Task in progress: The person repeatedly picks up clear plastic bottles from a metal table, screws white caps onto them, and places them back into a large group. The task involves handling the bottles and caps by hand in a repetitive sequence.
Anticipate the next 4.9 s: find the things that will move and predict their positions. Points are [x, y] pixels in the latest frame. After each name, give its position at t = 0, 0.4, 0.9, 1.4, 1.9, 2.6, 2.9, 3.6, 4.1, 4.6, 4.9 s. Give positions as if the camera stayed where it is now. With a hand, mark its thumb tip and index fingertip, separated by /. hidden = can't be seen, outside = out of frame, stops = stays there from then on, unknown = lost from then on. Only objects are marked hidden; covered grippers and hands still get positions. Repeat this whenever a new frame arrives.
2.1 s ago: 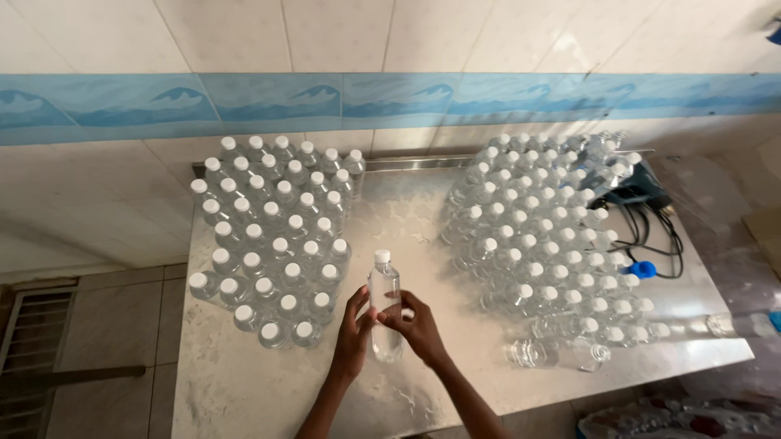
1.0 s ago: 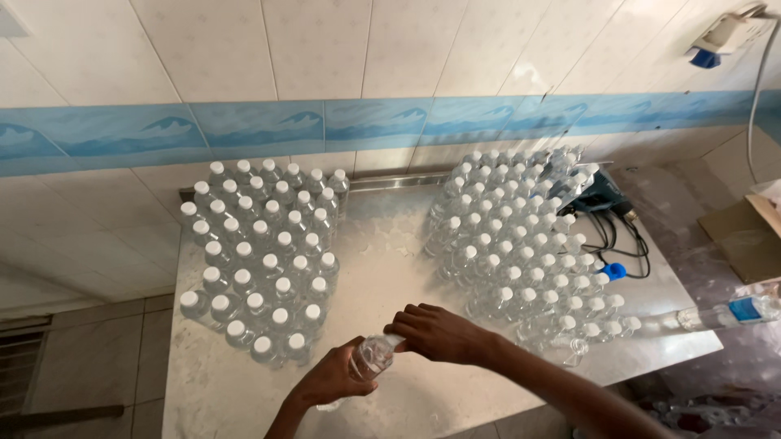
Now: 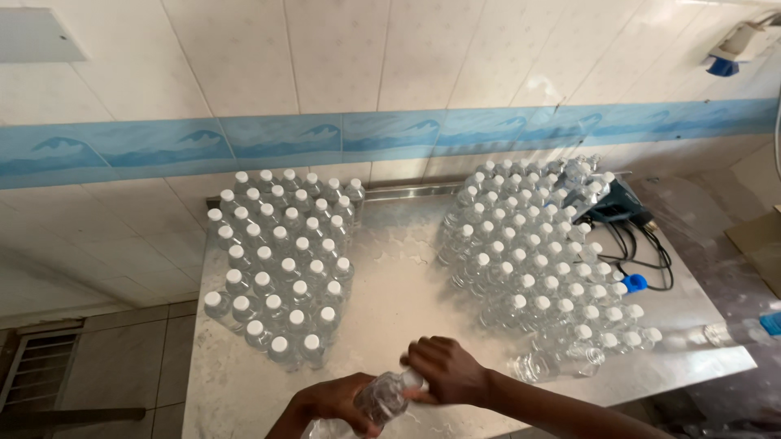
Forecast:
clear bottle with white cap: [372, 405] [401, 391] [447, 331] [468, 296] [485, 295] stops
clear bottle with white cap: [343, 273] [343, 273] [343, 273] [343, 273] [358, 277] [411, 320] [401, 326] [386, 348] [398, 356] [401, 372] [399, 407]
left hand: [376, 435]/[395, 409] [415, 410]/[413, 387] [448, 362]/[435, 313] [398, 416]/[395, 385] [374, 422]/[369, 393] [393, 359]/[389, 340] [399, 342]/[385, 325] [400, 370]/[388, 341] [393, 382]/[393, 354] [396, 401]/[392, 375] outside/[407, 435]
right hand: [399, 398]/[406, 368] [431, 342]/[454, 362] [455, 316]/[461, 317] [462, 292]/[457, 282] [350, 297]/[355, 277] [407, 326]/[407, 328] [399, 334]/[401, 330] [419, 340]/[398, 318] [423, 336]/[428, 349] [417, 351]/[447, 375] [430, 407]/[437, 386]

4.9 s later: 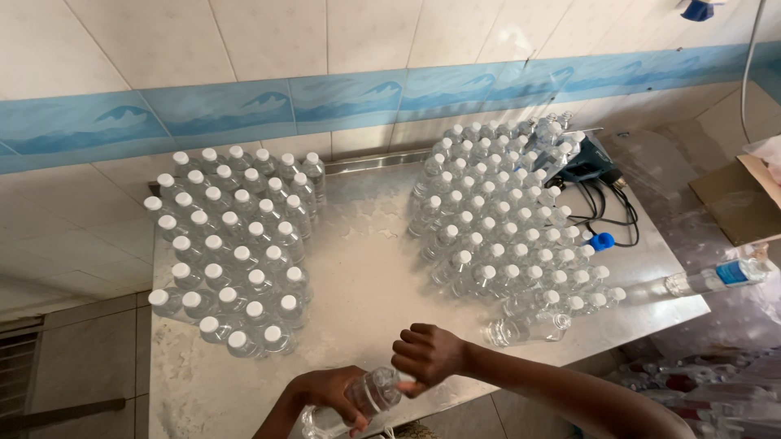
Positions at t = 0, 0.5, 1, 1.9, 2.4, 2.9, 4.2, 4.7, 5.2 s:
clear bottle with white cap: [356, 400] [367, 337] [370, 249] [415, 211] hidden hidden [420, 206] stops
clear bottle with white cap: [315, 172] [315, 172] [315, 172] [315, 172] [315, 169] [350, 226] [342, 401] [361, 403] [387, 370]
left hand: [364, 429]/[372, 418] [367, 329]/[384, 319] [380, 272]/[344, 236] [342, 394]/[328, 375] unknown
right hand: [394, 389]/[402, 365] [401, 341]/[417, 350] [374, 228]/[373, 223] [428, 195]/[409, 198] [322, 191]/[324, 153] [342, 247]/[358, 223] [385, 395]/[389, 361] [387, 371]/[397, 357] [423, 366]/[433, 383]

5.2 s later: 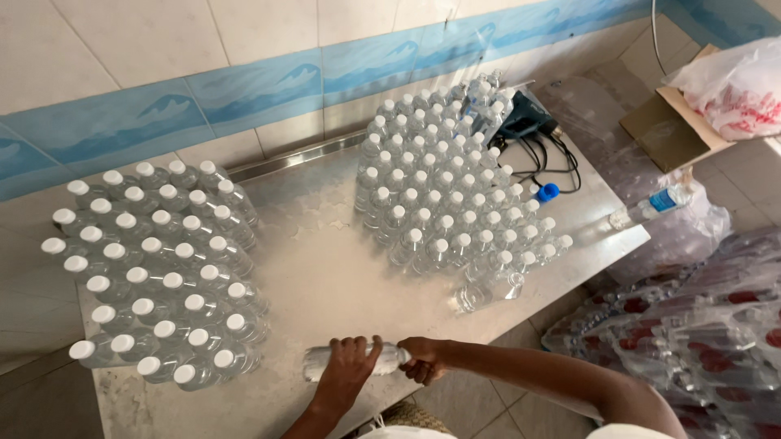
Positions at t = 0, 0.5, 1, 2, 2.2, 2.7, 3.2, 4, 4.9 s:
clear bottle with white cap: [356, 361] [424, 306] [470, 266] stops
clear uncapped bottle: [487, 291] [487, 291] [487, 291] [592, 265] [587, 243] [584, 222] [575, 228] stops
clear bottle with white cap: [246, 296] [246, 296] [246, 296] [246, 296] [246, 296] [246, 296] [246, 296] [290, 325] [322, 388]
left hand: [347, 364]/[370, 333] [422, 349]/[407, 299] [372, 395]/[362, 360] [361, 384]/[354, 363] [347, 396]/[339, 378] [319, 412]/[308, 397] [293, 413]/[289, 398] [323, 359]/[273, 329] [339, 410]/[333, 375]
right hand: [395, 347]/[406, 362] [432, 301]/[432, 290] [475, 272]/[481, 256] [603, 249]/[617, 252] [598, 232]/[608, 232] [578, 221]/[600, 211] [338, 298]/[332, 284] [292, 335]/[299, 294] [347, 383]/[362, 364]

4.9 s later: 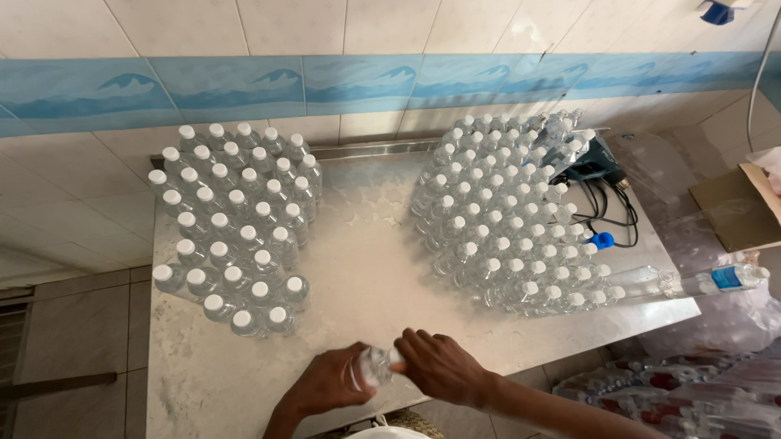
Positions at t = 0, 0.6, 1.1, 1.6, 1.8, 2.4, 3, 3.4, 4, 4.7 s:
clear bottle with white cap: [370, 368] [375, 399] [375, 328] [392, 200] [404, 178] [423, 176] stops
clear bottle with white cap: [311, 171] [311, 171] [311, 171] [311, 171] [311, 171] [311, 171] [354, 241] [359, 298] [368, 370] [380, 372]
left hand: [375, 395]/[373, 361] [379, 429]/[398, 408] [379, 328]/[395, 307] [372, 312]/[352, 281] [361, 376]/[345, 347] [352, 389]/[338, 367] [358, 348]/[335, 321] [385, 325]/[360, 280] [372, 392]/[384, 350] [384, 396]/[392, 359]
right hand: [392, 370]/[405, 358] [415, 407]/[425, 378] [419, 314]/[427, 332] [396, 189]/[396, 182] [409, 164]/[408, 158] [336, 191]/[328, 159] [351, 255]/[367, 225] [378, 301]/[379, 273] [388, 343]/[412, 358] [398, 349]/[415, 351]

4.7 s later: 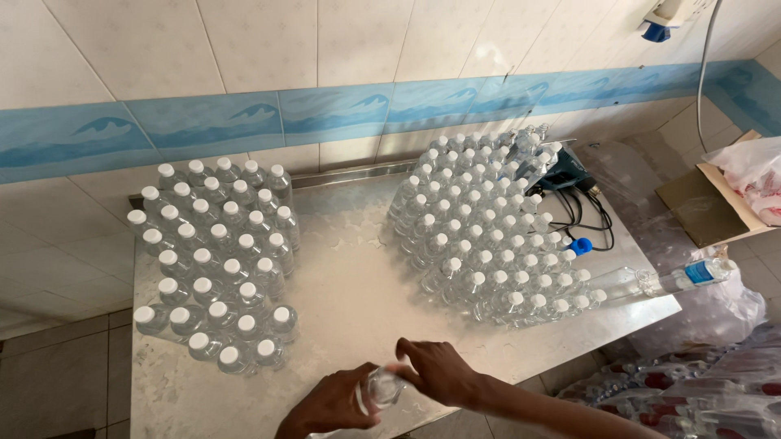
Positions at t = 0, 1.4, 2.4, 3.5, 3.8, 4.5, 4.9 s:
clear bottle with white cap: [372, 395] [367, 315] [388, 212] stops
clear bottle with white cap: [287, 222] [287, 222] [287, 222] [345, 310] [347, 340] [335, 338] [359, 352]
left hand: [378, 421]/[384, 381] [387, 323]/[373, 285] [338, 405]/[317, 376] [372, 342]/[334, 300] [366, 366]/[350, 333] [354, 350]/[334, 339] [375, 389]/[359, 341]
right hand: [390, 371]/[407, 371] [382, 284]/[390, 285] [391, 203]/[391, 197] [342, 328]/[348, 292] [382, 317]/[370, 288] [399, 337]/[393, 324] [393, 328]/[372, 307]

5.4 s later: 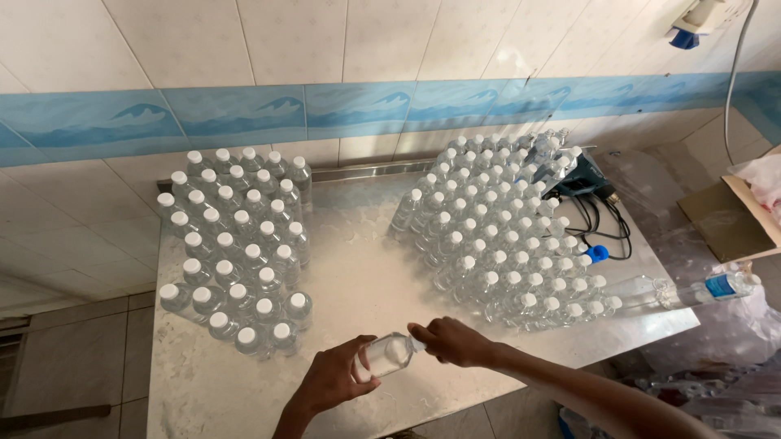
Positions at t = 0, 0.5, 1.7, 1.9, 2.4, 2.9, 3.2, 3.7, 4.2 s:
clear bottle with white cap: [384, 356] [386, 377] [395, 260] [406, 226] stops
clear bottle with white cap: [298, 239] [298, 239] [298, 239] [298, 239] [298, 239] [298, 239] [308, 247] [354, 309] [383, 352]
left hand: [380, 387]/[381, 341] [389, 411]/[393, 376] [399, 301]/[372, 257] [382, 330]/[364, 289] [375, 401]/[360, 361] [366, 414]/[349, 386] [349, 401]/[340, 379] [380, 336]/[352, 304] [386, 376]/[379, 333]
right hand: [409, 329]/[437, 348] [416, 358]/[431, 363] [401, 248]/[405, 243] [403, 227]/[407, 221] [411, 225]/[414, 216] [315, 256]/[309, 224] [302, 265]/[309, 238] [367, 327]/[368, 314] [406, 336]/[415, 328]

